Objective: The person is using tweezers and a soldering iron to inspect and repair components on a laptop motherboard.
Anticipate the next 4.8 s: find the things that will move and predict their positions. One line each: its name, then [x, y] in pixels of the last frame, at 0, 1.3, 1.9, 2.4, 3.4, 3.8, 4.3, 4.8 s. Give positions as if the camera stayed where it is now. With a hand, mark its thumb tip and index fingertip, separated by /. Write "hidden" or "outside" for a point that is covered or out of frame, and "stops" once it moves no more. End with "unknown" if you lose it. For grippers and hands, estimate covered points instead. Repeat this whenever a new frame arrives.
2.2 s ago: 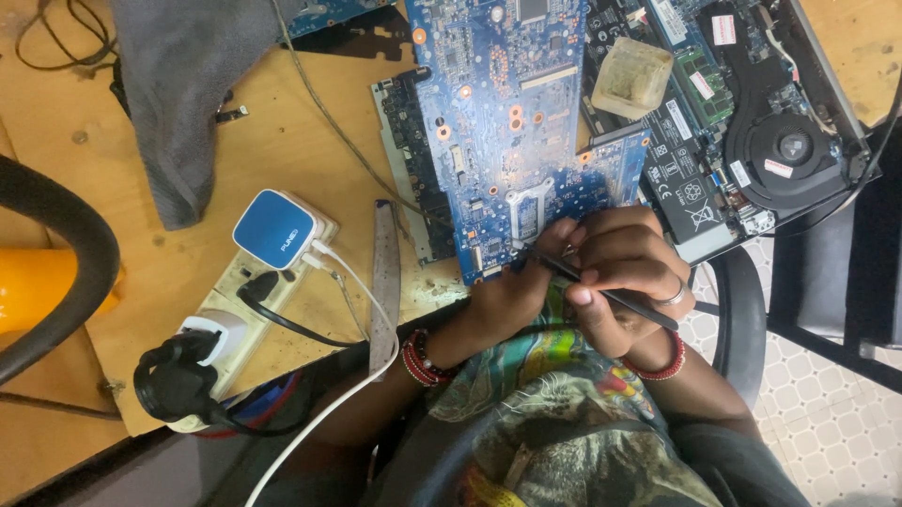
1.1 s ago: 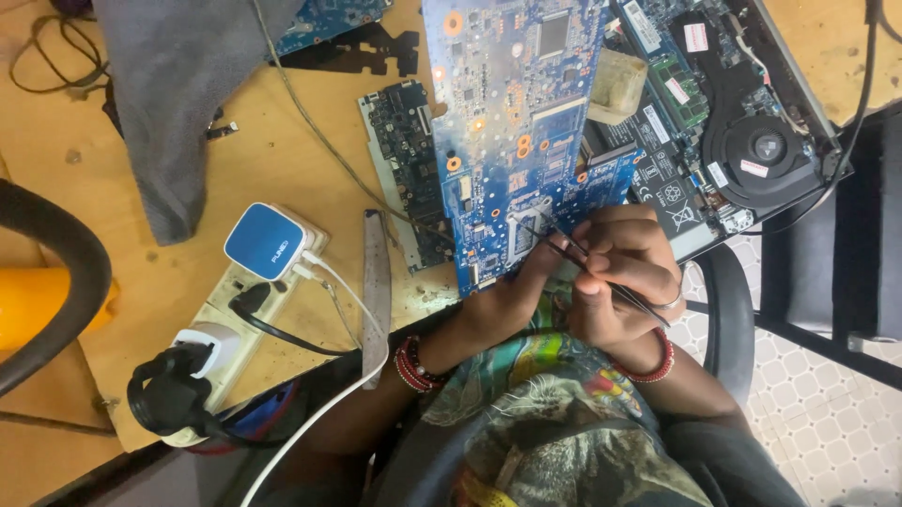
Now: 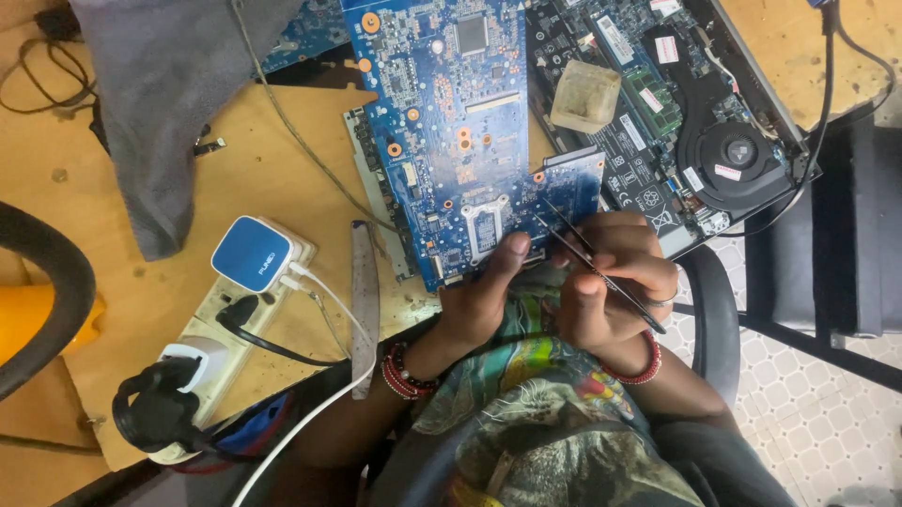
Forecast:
blue laptop motherboard: [464, 138] [430, 149] [380, 196] [387, 159] [438, 160] [432, 155] [439, 165] [432, 164]
black tweezers: [599, 270] [638, 269] [563, 172] [554, 178] stops
left hand: [525, 271]/[519, 261] [500, 268]/[499, 259] [478, 281]/[479, 284] [494, 272]/[477, 252] [500, 252]/[487, 306] [499, 254]/[487, 309] [507, 260]/[488, 296] [510, 280]/[492, 264]
right hand: [577, 279]/[601, 269] [623, 250]/[631, 239] [558, 214]/[548, 185] [817, 45]/[809, 6] outside outside outside outside

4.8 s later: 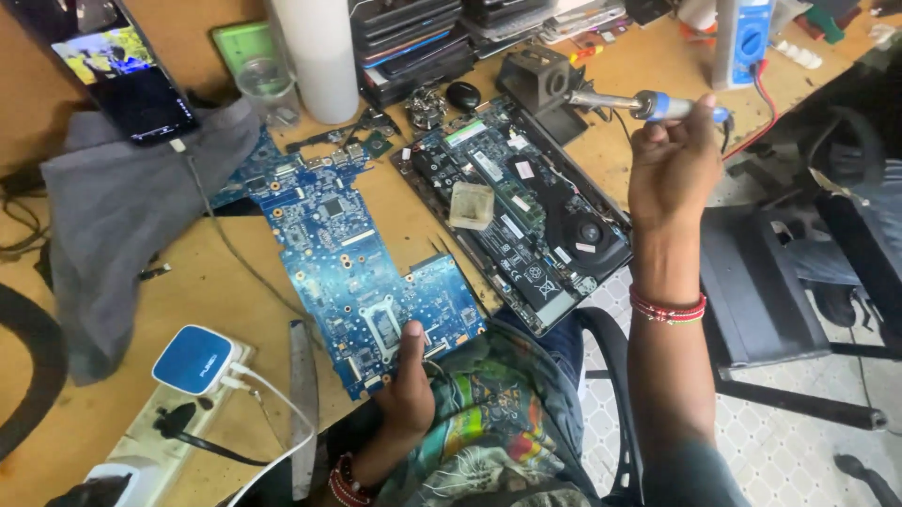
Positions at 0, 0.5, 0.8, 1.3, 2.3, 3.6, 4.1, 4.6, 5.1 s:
blue laptop motherboard: [351, 262] [343, 266] [344, 265] [342, 265] [333, 273] [366, 275] stops
blue-handled soldering iron: [650, 106] [674, 110] [623, 310] [554, 378] [509, 354] [540, 291] [528, 286] stops
left hand: [431, 352]/[410, 338] [431, 352]/[410, 341] [420, 351]/[406, 339] [414, 357]/[402, 342] [420, 367]/[405, 355] [423, 367]/[423, 388] [429, 357]/[429, 382] [429, 351]/[418, 386] [429, 356]/[428, 374]
right hand: [706, 100]/[684, 104] [729, 188]/[763, 181] [596, 413]/[621, 379] [517, 433]/[567, 456] [529, 421]/[508, 429] [596, 307]/[615, 280] [579, 289]/[600, 273] stops

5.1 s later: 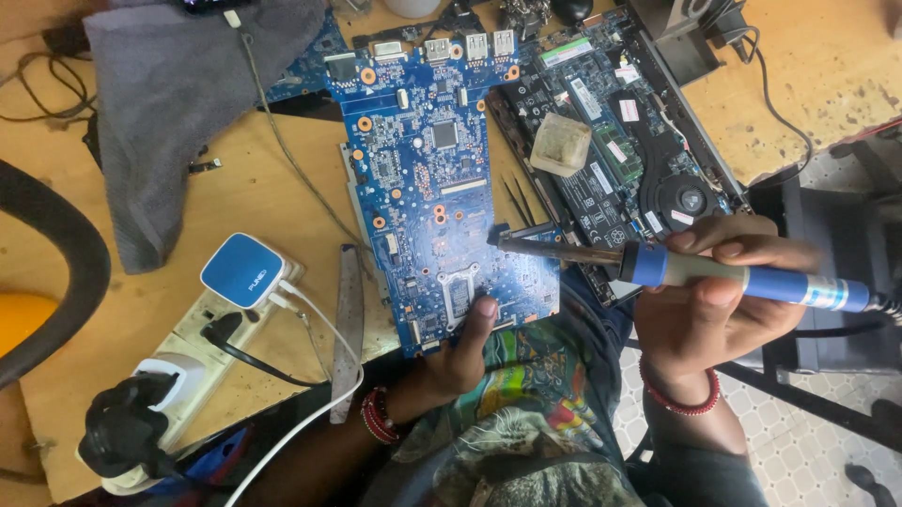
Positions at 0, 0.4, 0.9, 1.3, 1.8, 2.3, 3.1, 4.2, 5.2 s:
left hand: [493, 310]/[486, 327] [493, 303]/[467, 340] [493, 309]/[490, 328] [492, 306]/[472, 342] [493, 302]/[469, 340] [491, 304]/[475, 333] [494, 302]/[467, 335] [494, 304]/[478, 332] [496, 311]/[484, 345]

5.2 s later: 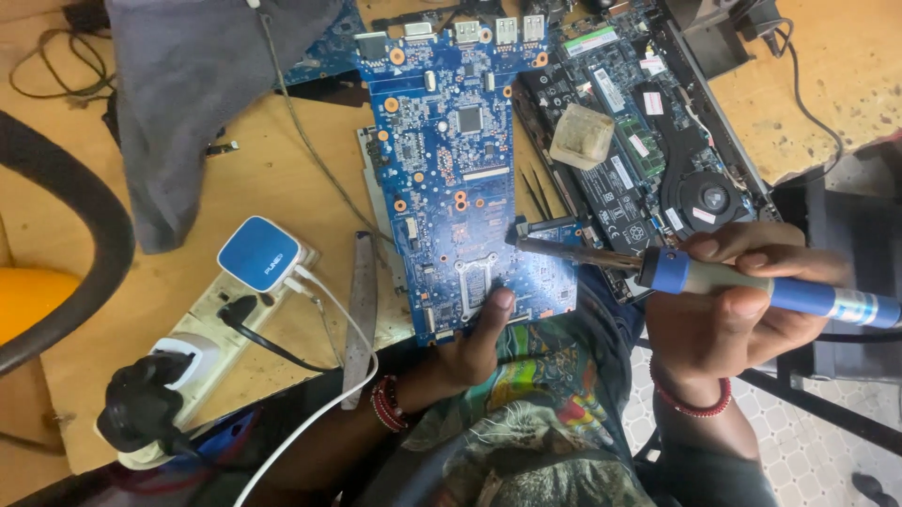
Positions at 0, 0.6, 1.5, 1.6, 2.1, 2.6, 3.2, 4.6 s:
blue-handled soldering iron: [667, 270] [672, 272] [670, 269] [671, 261] [705, 266] [713, 266] [712, 268] [711, 253]
left hand: [514, 302]/[500, 337] [515, 318]/[523, 310] [505, 295]/[494, 324] [509, 300]/[493, 328] [509, 294]/[487, 329] [504, 293]/[489, 328] [507, 294]/[496, 319] [504, 297]/[488, 326]
right hand: [754, 298]/[768, 273] [752, 300]/[766, 275] [752, 292]/[766, 272] [754, 290]/[770, 270] [801, 305]/[808, 275] [816, 292]/[817, 276] [815, 292]/[818, 278] [802, 222]/[792, 227]

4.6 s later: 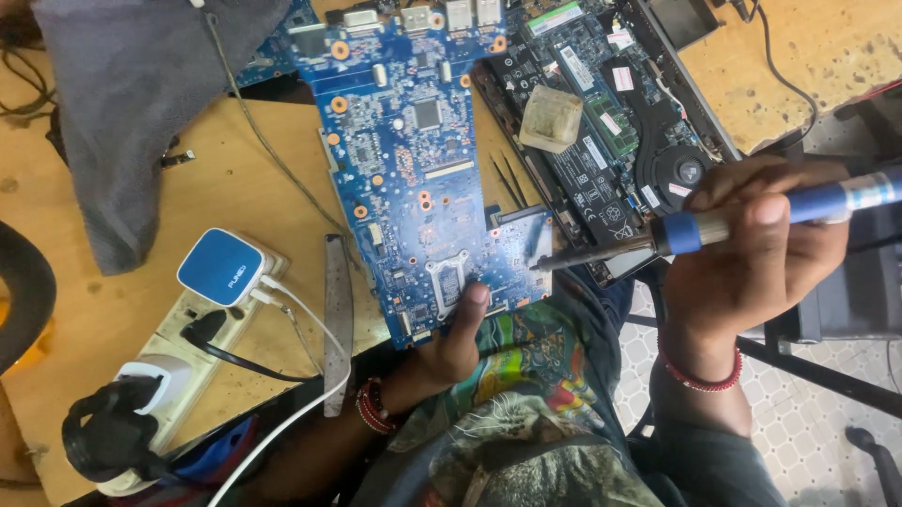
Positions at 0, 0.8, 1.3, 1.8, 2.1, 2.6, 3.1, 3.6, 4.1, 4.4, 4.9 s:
blue-handled soldering iron: [679, 234] [693, 218] [694, 215] [705, 222] [696, 215] [694, 215] [691, 218] [694, 225] [702, 233] [716, 233] [720, 250]
left hand: [481, 291]/[469, 321] [486, 294]/[460, 323] [489, 295]/[459, 321] [488, 299]/[471, 321] [484, 297]/[466, 326] [484, 292]/[458, 324] [485, 292]/[464, 330] [487, 296]/[467, 331] [486, 295]/[467, 324] [487, 292]/[470, 272] [480, 300]/[416, 244]
right hand: [767, 195]/[759, 200] [794, 210]/[786, 197] [790, 190]/[782, 191] [810, 205]/[794, 199] [803, 200]/[782, 192] [796, 202]/[781, 193] [794, 208]/[781, 195] [800, 219]/[790, 208] [817, 233]/[807, 217] [832, 236]/[821, 222] [836, 246]/[823, 238]

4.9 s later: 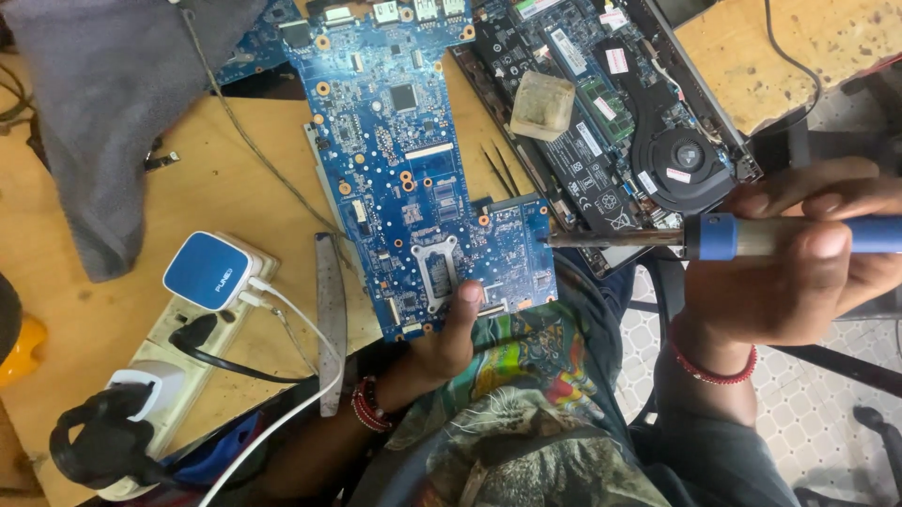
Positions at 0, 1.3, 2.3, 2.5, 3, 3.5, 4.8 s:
blue-handled soldering iron: [713, 237] [687, 252] [684, 255] [678, 258] stops
left hand: [471, 294]/[405, 240] [465, 307]/[395, 256] stops
right hand: [832, 229]/[820, 221] [792, 236]/[794, 228] [785, 243]/[794, 238] [778, 258]/[787, 247] [764, 262]/[774, 252] [779, 251]/[786, 250] [769, 241]/[779, 242]

